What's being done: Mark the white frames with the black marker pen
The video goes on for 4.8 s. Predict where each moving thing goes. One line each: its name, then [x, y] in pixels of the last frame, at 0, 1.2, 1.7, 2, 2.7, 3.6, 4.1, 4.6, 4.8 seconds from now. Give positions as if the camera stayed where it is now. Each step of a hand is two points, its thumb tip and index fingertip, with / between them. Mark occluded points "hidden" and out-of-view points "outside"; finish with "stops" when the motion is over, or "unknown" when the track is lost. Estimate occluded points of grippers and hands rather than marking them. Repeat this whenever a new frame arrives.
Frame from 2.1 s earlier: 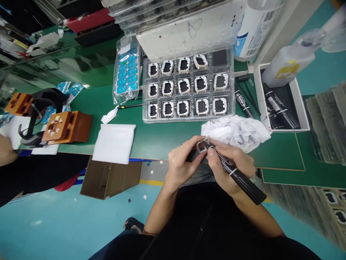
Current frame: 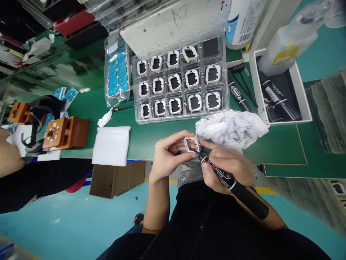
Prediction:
black marker pen: hidden [236, 195] [236, 194] [246, 195] [239, 192] hidden hidden [236, 182] [226, 195]
small white frame: [192, 144] [193, 149] [192, 148] [181, 127] [215, 41] [215, 41] [215, 41] [214, 32] outside
clear plastic tray of white frames: [177, 82] [177, 82] [177, 82] [177, 82] [177, 82] [177, 82] [177, 82] [168, 65] [153, 53]
left hand: [201, 156]/[194, 137] [199, 164]/[197, 136] [198, 163]/[198, 132] [192, 134]/[183, 114] [200, 48]/[194, 40] [172, 121]/[173, 116] [168, 110]/[174, 107] [156, 102]/[163, 100] [132, 102]/[148, 102]

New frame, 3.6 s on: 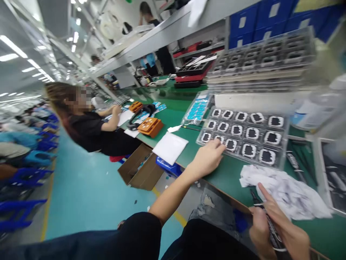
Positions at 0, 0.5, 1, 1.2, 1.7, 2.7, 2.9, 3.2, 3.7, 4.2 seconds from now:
black marker pen: hidden hidden [274, 239] [263, 239] [242, 180] [248, 129] [247, 124] [230, 132] [219, 151] [225, 157]
small white frame: [276, 121] [276, 121] [278, 118] [286, 106] [218, 108] [202, 140] [207, 152] hidden hidden hidden
clear plastic tray of white frames: [241, 132] [241, 132] [238, 123] [235, 117] [181, 123] [166, 155] [171, 164] [201, 164] [224, 144] hidden
clear plastic tray of white frames: hidden hidden hidden [228, 150] [228, 150] [234, 123] [230, 121] [229, 126] [233, 136] [238, 133]
left hand: [220, 155]/[222, 152] [221, 146]/[225, 146] [220, 139]/[223, 139] [209, 134]/[215, 137] [155, 149]/[167, 149] [135, 185]/[153, 182] [138, 192]/[153, 190] [172, 181]/[183, 185] [212, 149]/[217, 151] [206, 152]/[208, 150]

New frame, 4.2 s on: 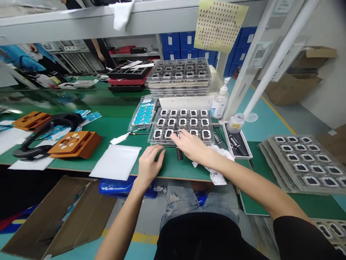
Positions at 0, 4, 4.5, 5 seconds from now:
left hand: [162, 150]/[164, 147] outside unknown

